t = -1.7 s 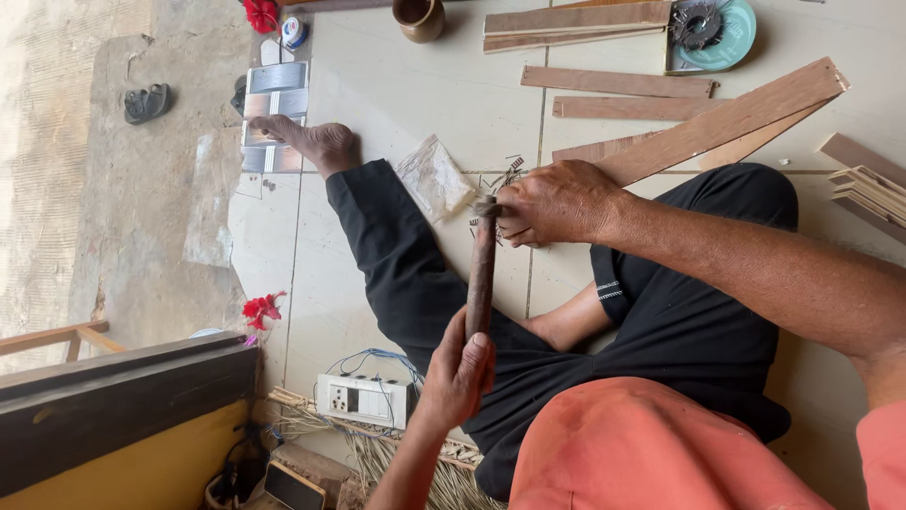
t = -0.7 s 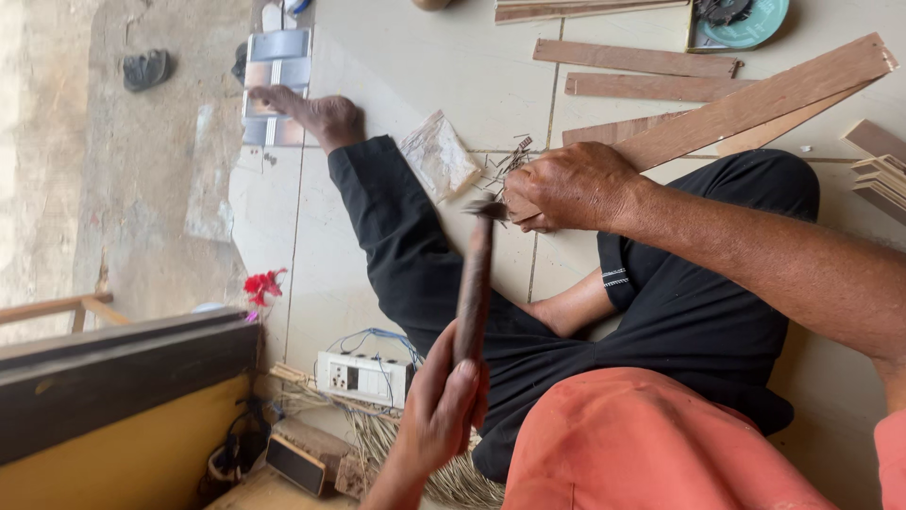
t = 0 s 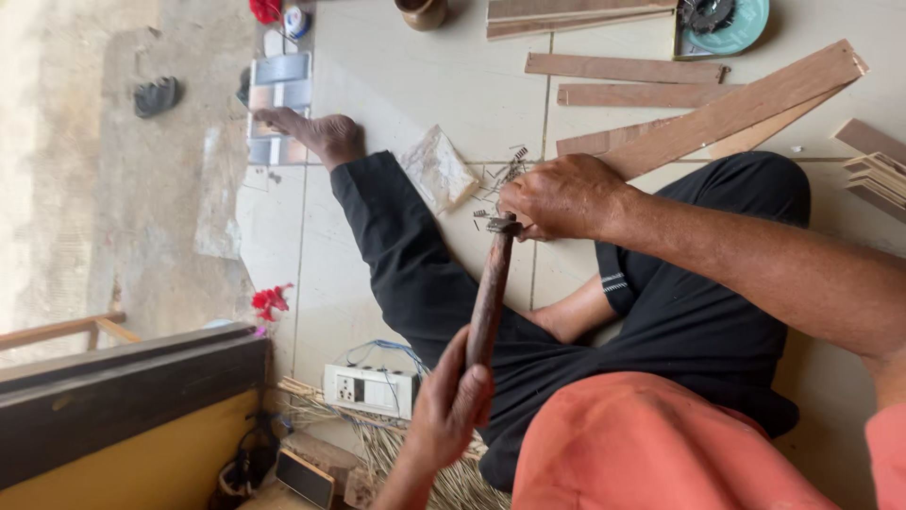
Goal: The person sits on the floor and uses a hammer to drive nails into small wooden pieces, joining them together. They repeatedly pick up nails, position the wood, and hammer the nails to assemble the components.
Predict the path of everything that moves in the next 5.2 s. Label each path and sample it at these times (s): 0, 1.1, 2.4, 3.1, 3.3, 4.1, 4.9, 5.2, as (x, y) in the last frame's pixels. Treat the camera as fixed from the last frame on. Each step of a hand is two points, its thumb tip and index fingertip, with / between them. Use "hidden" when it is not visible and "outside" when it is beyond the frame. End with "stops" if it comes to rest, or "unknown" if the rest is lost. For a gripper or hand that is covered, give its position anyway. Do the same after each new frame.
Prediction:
wooden-handled hammer: (487, 303) (456, 299) (485, 300) (465, 293) (489, 292) (526, 306) (557, 308) (557, 308)
three-sided plywood frame: (743, 123) (744, 120) (747, 123) (749, 122) (747, 123) (744, 107) (765, 105) (747, 121)
left hand: (480, 370)/(480, 329) (460, 370)/(466, 334) (484, 364)/(482, 330) (466, 356)/(464, 319) (470, 357)/(464, 318) (541, 339)/(527, 312) (529, 226)/(518, 212) (534, 216)/(529, 203)
right hand: (521, 244)/(529, 202) (517, 239)/(521, 200) (523, 246)/(528, 205) (521, 235)/(525, 201) (522, 238)/(528, 205) (580, 206)/(551, 164) outside (810, 27)/outside

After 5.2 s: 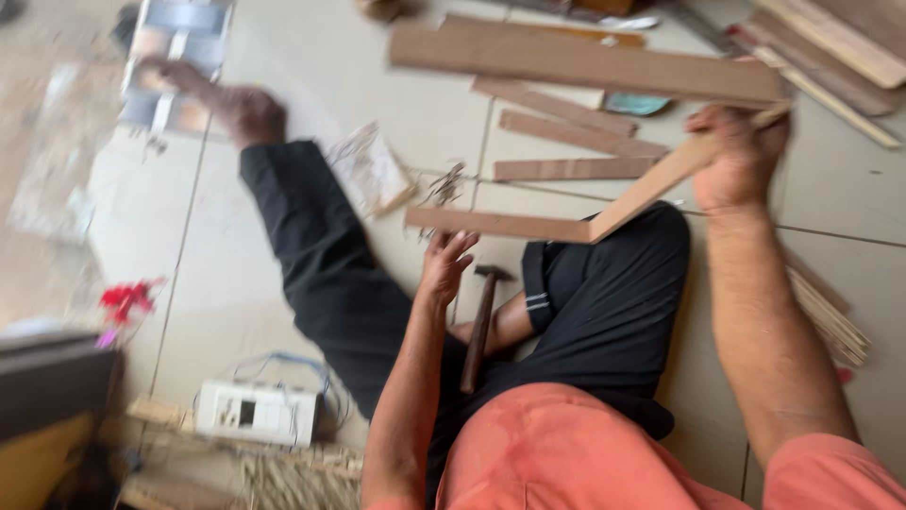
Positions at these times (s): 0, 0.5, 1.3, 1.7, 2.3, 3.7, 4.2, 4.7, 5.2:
three-sided plywood frame: (658, 177) (642, 172) (618, 173) (581, 183) (578, 227) (572, 222) (572, 222) (567, 224) (565, 226)
plywood strip with nails at its ends: (580, 135) (580, 135) (580, 135) (580, 135) (580, 135) (705, 137) (698, 189) (690, 192) (668, 196)
left hand: (464, 233)/(457, 219) (450, 236)/(452, 228) (415, 228)/(415, 225) (422, 201)/(406, 188) (519, 215)/(499, 190) (461, 214)/(453, 192) (529, 207)/(513, 144) (530, 203)/(523, 153) (508, 212)/(511, 172)
right hand: (722, 112)/(744, 72) (667, 114)/(689, 70) (654, 132)/(668, 88) (658, 164)/(679, 137) (666, 243)/(666, 241) (620, 145)/(604, 104) (622, 199)/(603, 160) (618, 205)/(597, 165) (609, 212)/(591, 171)

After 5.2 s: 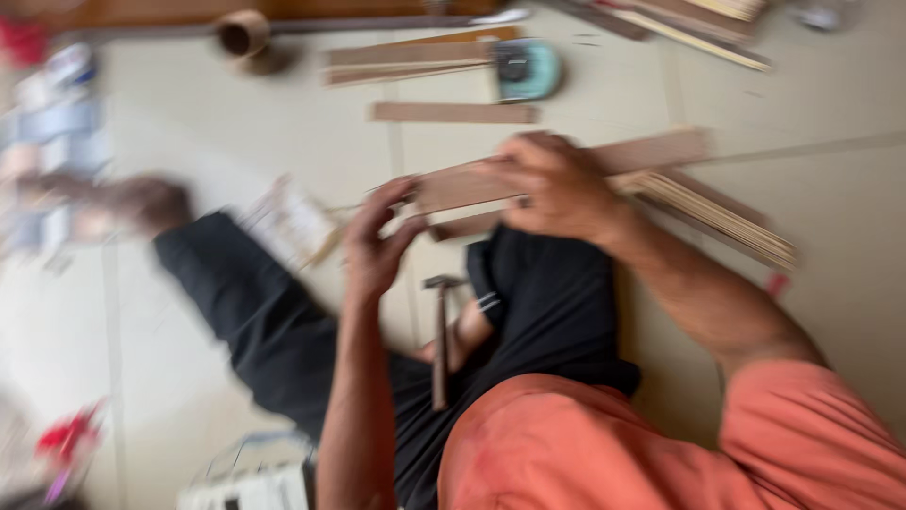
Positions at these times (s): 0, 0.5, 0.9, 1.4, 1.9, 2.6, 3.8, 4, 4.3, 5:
three-sided plywood frame: (484, 222) (482, 224) (474, 223) (486, 188) (507, 183) (507, 181) (507, 178) (504, 179) (501, 192) (501, 192)
left hand: (422, 226)/(411, 189) (422, 225)/(404, 189) (441, 215)/(416, 171) (469, 215)/(447, 171) (481, 214)/(459, 166) (481, 213)/(456, 166) (479, 197)/(488, 162) (479, 197)/(487, 161) (471, 188)/(484, 165) (473, 168)/(488, 168)
right hand: (512, 200)/(481, 168) (510, 201)/(473, 169) (458, 222)/(435, 165) (467, 214)/(454, 165) (485, 209)/(469, 161) (482, 211)/(466, 162) stops

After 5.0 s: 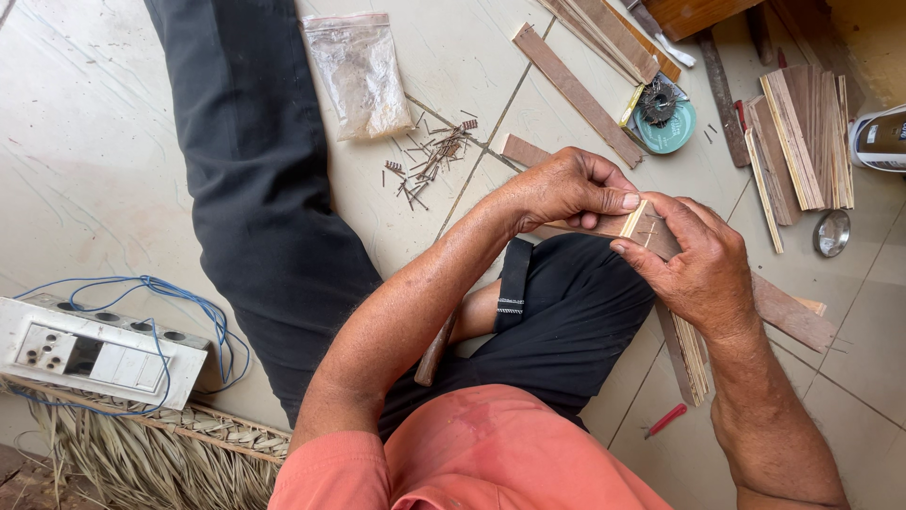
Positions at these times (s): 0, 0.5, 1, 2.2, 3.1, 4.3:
wooden-handled hammer: (439, 340) (439, 340) (436, 302) (566, 290) (599, 321) (553, 293)
three-sided plywood frame: (602, 224) (587, 214) (563, 224) (555, 228) (717, 309) (718, 309)
plywood strip with nails at its ends: (733, 279) (731, 276) (726, 283) (715, 279) (701, 276) (699, 271)
left hand: (634, 199)/(629, 203) (579, 185)/(581, 174) (432, 304)/(426, 267) (539, 326)/(536, 253) (667, 436)/(639, 327) (550, 353)/(532, 309)
right hand: (614, 250)/(645, 195) (603, 247)/(635, 193) (573, 234)/(602, 186) (564, 230)/(589, 184) (550, 223)/(573, 188) (548, 224)/(570, 183)

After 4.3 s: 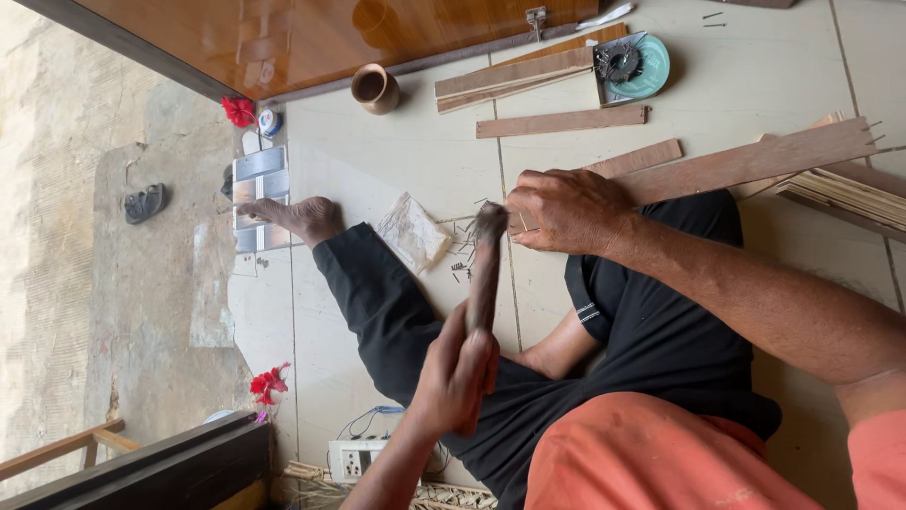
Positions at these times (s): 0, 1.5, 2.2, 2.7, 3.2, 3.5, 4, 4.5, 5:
wooden-handled hammer: (483, 297) (485, 314) (470, 301) (461, 256) (468, 189) (474, 195) (465, 200) (472, 192) (458, 276)
three-sided plywood frame: (753, 188) (757, 188) (754, 185) (521, 237) (565, 209) (574, 211) (569, 213) (563, 214) (524, 235)
plywood strip with nails at its ends: (694, 174) (695, 177) (695, 173) (679, 174) (640, 181) (648, 182) (645, 190) (644, 187) (690, 180)
left hand: (476, 339)/(490, 315) (481, 344)/(499, 331) (470, 326)/(490, 317) (520, 292)/(499, 271) (565, 190)/(565, 157) (566, 193)/(575, 160) (560, 194)/(568, 161) (560, 191)/(566, 160) (487, 295)/(476, 282)
right hand: (517, 243)/(512, 206) (525, 239)/(519, 208) (522, 244)/(515, 204) (541, 235)/(533, 191) (569, 224)/(555, 176) (582, 231)/(570, 179) (576, 231)/(562, 184) (568, 231)/(555, 183) (537, 242)/(536, 197)

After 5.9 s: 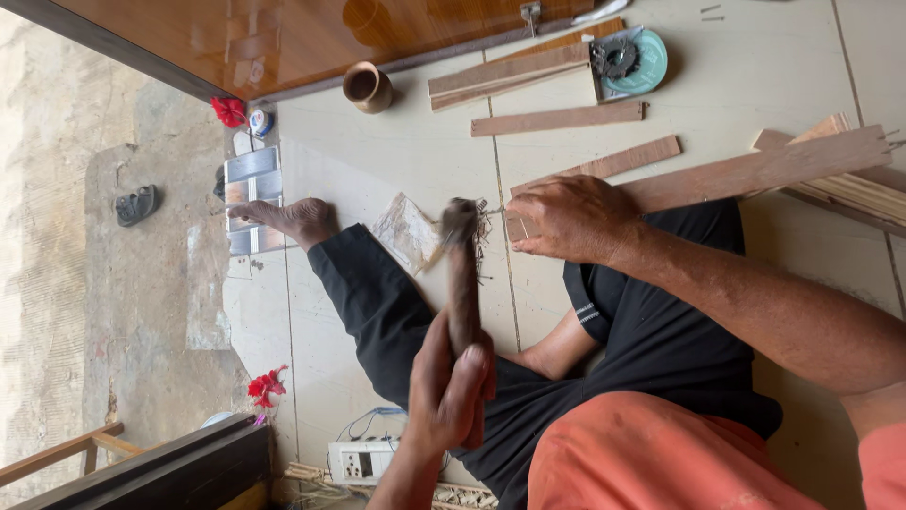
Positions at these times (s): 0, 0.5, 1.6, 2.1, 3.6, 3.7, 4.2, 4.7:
wooden-handled hammer: (464, 305) (441, 358) (433, 375) (485, 322) (476, 325) (419, 369) (488, 316) (515, 347)
three-sided plywood frame: (818, 130) (816, 127) (814, 128) (816, 127) (807, 127) (805, 127) (810, 127) (551, 248)
plywood strip with nails at its ends: (699, 183) (698, 182) (699, 184) (698, 182) (696, 182) (695, 184) (701, 180) (664, 179)
left hand: (477, 358)/(483, 319) (471, 386)/(477, 322) (474, 401)/(483, 338) (485, 339)/(499, 310) (481, 360)/(499, 320) (458, 383)/(470, 318) (487, 337)/(500, 315) (527, 354)/(517, 343)
right hand: (510, 250)/(508, 205) (516, 255)/(515, 211) (518, 258)/(516, 215) (518, 257)/(515, 217) (522, 259)/(515, 218) (524, 263)/(516, 223) (526, 258)/(528, 218) (571, 246)/(551, 178)

